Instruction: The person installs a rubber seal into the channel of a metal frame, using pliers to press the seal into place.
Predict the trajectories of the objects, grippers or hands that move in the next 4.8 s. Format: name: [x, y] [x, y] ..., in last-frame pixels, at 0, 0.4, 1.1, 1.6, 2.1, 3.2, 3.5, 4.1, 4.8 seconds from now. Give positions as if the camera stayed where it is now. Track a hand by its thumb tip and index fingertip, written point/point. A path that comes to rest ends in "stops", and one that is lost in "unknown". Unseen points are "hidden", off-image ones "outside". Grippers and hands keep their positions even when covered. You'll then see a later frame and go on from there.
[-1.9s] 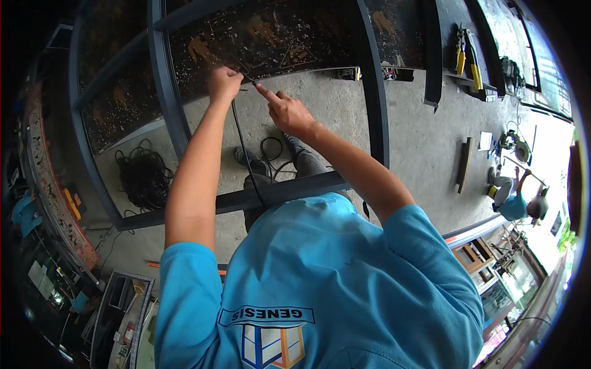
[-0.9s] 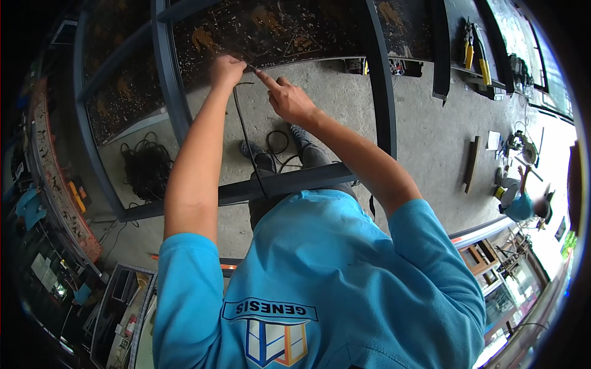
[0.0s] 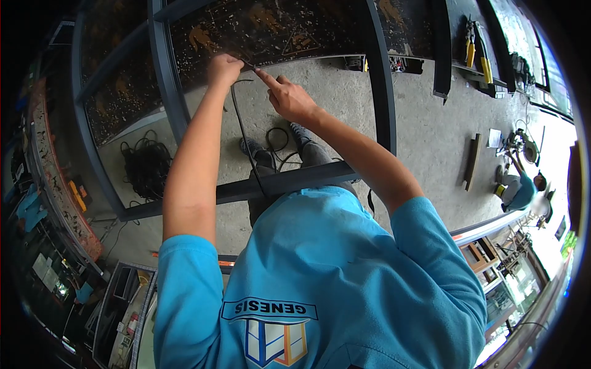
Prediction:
long black rubber seal strip: [244, 135] [243, 136] [236, 164] [187, 198] [152, 239] [169, 252] [149, 247] [162, 225] [224, 199]
grey utility knife: [258, 71] [258, 72] [285, 31] [293, 42] stops
left hand: [242, 62]/[238, 64] [243, 62]/[237, 64] [229, 111]/[234, 110] [163, 187]/[161, 178] [73, 242]/[73, 238] [152, 249]/[152, 247] [136, 251]/[134, 250] [149, 226]/[147, 224] [221, 192]/[218, 182]
right hand: [273, 95]/[261, 70] [273, 96]/[261, 70] [283, 54]/[280, 30] [197, 205]/[194, 197] [229, 243]/[228, 233] [200, 247]/[188, 236] [165, 250]/[163, 243] [176, 236]/[172, 226] [230, 206]/[233, 198]

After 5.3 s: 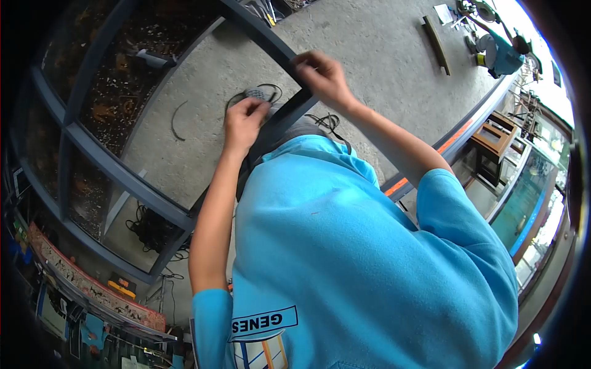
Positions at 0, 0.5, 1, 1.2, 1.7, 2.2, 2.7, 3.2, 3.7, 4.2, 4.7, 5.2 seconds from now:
long black rubber seal strip: [268, 103] [291, 88] [251, 142] [225, 174] [236, 175] [225, 34] [210, 26] [306, 183] [322, 38] outside outside outside
left hand: [267, 106]/[267, 109] [297, 92]/[294, 91] [239, 108]/[239, 108] [191, 152]/[193, 154] [205, 98]/[204, 104] outside [155, 2]/[155, 4] [265, 201]/[258, 206] [249, 26]/[249, 28] outside outside outside
right hand: [300, 70]/[294, 64] [314, 70]/[309, 63] [305, 54]/[298, 50] [282, 69]/[275, 66] [214, 87]/[207, 91] outside outside [330, 173]/[316, 177] [391, 46]/[383, 44] outside outside outside

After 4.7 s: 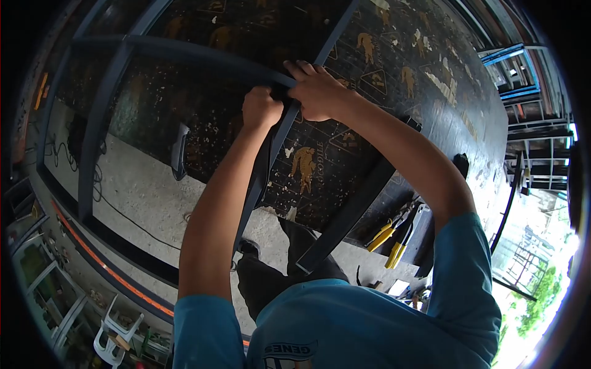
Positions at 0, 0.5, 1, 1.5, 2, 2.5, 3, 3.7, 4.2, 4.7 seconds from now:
long black rubber seal strip: [270, 157] [271, 159] [269, 170] [271, 165] hidden hidden hidden [276, 151] [276, 149] [279, 138]
left hand: [274, 99]/[272, 96] [272, 102]/[269, 97] [277, 102]/[273, 97] [272, 104]/[270, 92] [280, 98]/[271, 96] [268, 94]/[264, 88] [283, 114]/[282, 112] [280, 106]/[273, 101] [277, 107]/[270, 103] [278, 109]/[271, 106]
right hand: [308, 105]/[293, 95] [303, 107]/[295, 96] [303, 109]/[297, 97] [305, 112]/[293, 98] [308, 121]/[301, 113] [293, 117]/[287, 94] [299, 113]/[288, 101] [302, 119]/[292, 102] [303, 121]/[290, 101] [302, 123]/[288, 106]

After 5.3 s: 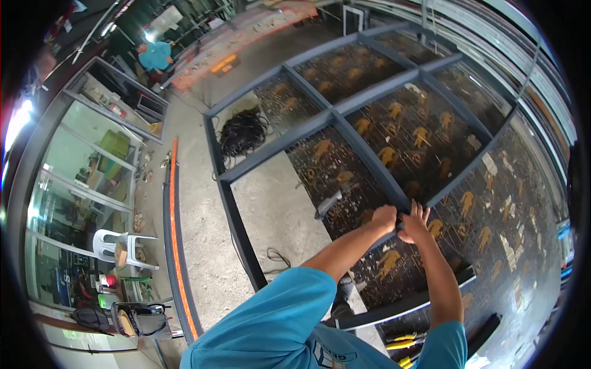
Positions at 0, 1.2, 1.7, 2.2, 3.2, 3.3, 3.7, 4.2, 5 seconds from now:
long black rubber seal strip: [383, 240] [368, 247] [368, 244] [367, 247] [363, 253] [364, 252] [356, 272] [333, 274] [262, 303]
left hand: [390, 221]/[390, 218] [385, 224]/[384, 221] [388, 224]/[384, 219] [387, 226]/[382, 220] [344, 291]/[341, 279] [354, 281]/[347, 266] [346, 299]/[344, 299] [241, 312]/[237, 315] [219, 331]/[217, 334]
right hand: [402, 235]/[400, 220] [395, 238]/[393, 224] [395, 239]/[397, 227] [392, 244]/[392, 231] [384, 247]/[379, 233] [382, 249]/[377, 235] [382, 247]/[378, 236] [376, 246]/[372, 236] [375, 248]/[372, 234]

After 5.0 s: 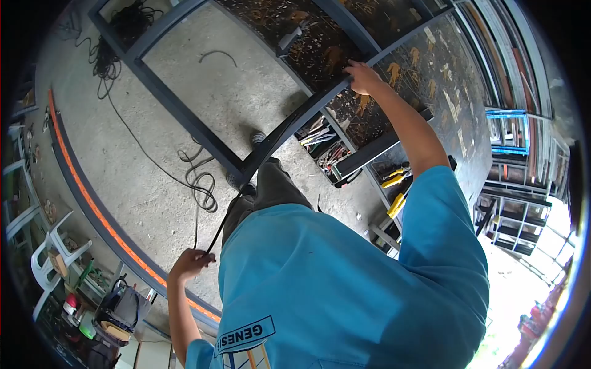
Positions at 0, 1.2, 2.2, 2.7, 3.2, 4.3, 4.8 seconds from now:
long black rubber seal strip: [249, 182] [330, 98] [329, 96] [326, 94] [322, 92] [330, 89] [334, 89]
left hand: [215, 257]/[212, 263] [339, 77]/[337, 71] [343, 69]/[340, 68] [341, 70]/[338, 69] [341, 68]/[336, 67] [345, 67]/[341, 65] [347, 64]/[343, 63]
right hand: [354, 82]/[345, 70] [351, 82]/[345, 68] [354, 82]/[349, 73] [353, 84]/[347, 70] [351, 82]/[349, 68] [354, 84]/[350, 67] [360, 81]/[355, 63]

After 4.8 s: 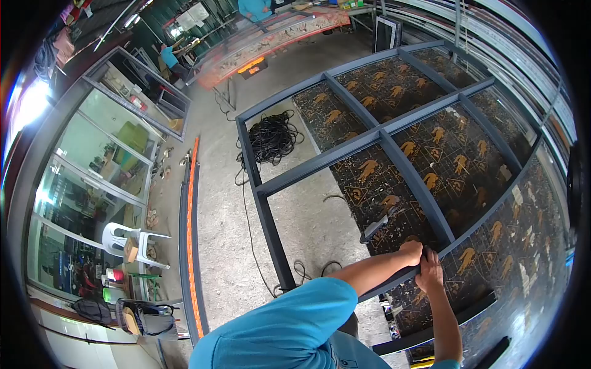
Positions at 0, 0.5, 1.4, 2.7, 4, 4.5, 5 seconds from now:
long black rubber seal strip: [397, 279] [390, 282] [378, 276] [363, 281] [348, 287] [358, 291] [355, 290]
left hand: [417, 256]/[416, 253] [417, 256]/[419, 254] [413, 256]/[415, 252] [406, 260]/[406, 257] [387, 268]/[387, 265] [378, 276]/[379, 274] [377, 275]/[376, 271]
right hand: [420, 275]/[421, 257] [448, 233]/[466, 223] [454, 230]/[465, 229] [455, 230]/[466, 230] [453, 230]/[464, 230] [452, 230]/[462, 230] [450, 230]/[458, 231]

